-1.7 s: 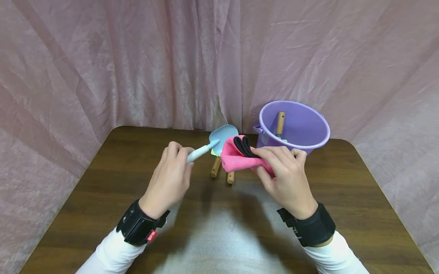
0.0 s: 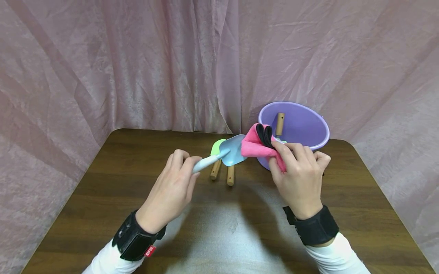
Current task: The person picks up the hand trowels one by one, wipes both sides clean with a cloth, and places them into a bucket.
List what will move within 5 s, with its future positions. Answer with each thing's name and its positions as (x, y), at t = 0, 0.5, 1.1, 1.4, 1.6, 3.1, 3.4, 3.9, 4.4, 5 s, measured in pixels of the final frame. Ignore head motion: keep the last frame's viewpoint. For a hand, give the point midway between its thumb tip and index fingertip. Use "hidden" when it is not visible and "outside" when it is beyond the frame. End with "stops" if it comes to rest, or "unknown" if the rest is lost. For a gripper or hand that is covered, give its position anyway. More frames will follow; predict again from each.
pink and black cloth: (263, 147) (256, 149) (240, 155) (241, 155) (245, 153) (247, 153) (242, 157) (243, 163) (247, 157) (256, 151)
right hand: (271, 147) (264, 151) (251, 161) (252, 159) (255, 157) (256, 157) (253, 160) (248, 163) (255, 159) (264, 153)

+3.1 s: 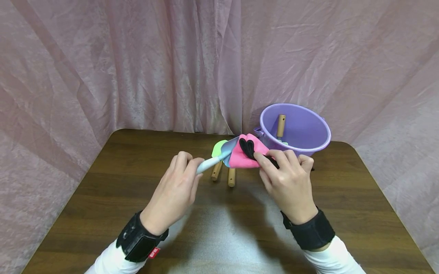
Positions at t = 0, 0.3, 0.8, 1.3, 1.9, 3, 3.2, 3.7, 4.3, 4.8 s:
pink and black cloth: (249, 154) (243, 158) (244, 163) (248, 158) (258, 151) (242, 160) (243, 163) (243, 166) (253, 154) (260, 148)
right hand: (258, 158) (254, 161) (250, 164) (256, 159) (266, 154) (252, 163) (249, 164) (249, 165) (260, 156) (269, 151)

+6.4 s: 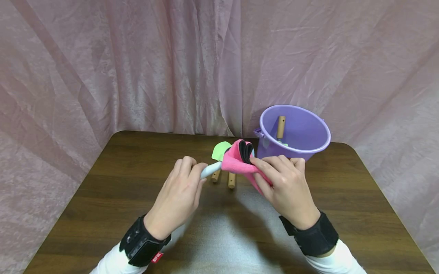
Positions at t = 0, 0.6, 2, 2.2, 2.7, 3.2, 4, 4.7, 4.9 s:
light blue trowel: (221, 164) (221, 159) (212, 150) (211, 149) (213, 152) (214, 158) (223, 159) stops
pink and black cloth: (245, 163) (252, 157) (248, 156) (242, 160) (234, 167) (235, 167) (255, 153) (267, 150) (267, 150)
left hand: (204, 173) (199, 170) (194, 164) (193, 164) (198, 166) (203, 170) stops
right hand: (251, 165) (261, 161) (255, 161) (251, 164) (243, 170) (245, 168) (265, 154) (273, 149) (273, 149)

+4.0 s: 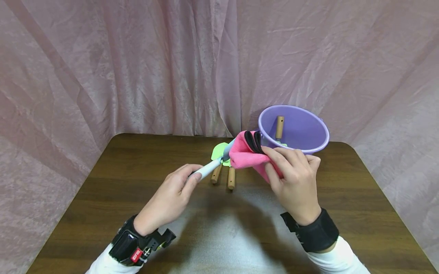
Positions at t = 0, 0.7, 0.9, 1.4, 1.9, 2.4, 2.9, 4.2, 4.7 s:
pink and black cloth: (253, 154) (265, 151) (265, 151) (252, 155) (239, 165) (244, 160) (259, 153) (251, 156) (240, 165)
right hand: (263, 155) (271, 149) (271, 149) (262, 157) (248, 166) (253, 160) (265, 153) (259, 158) (250, 164)

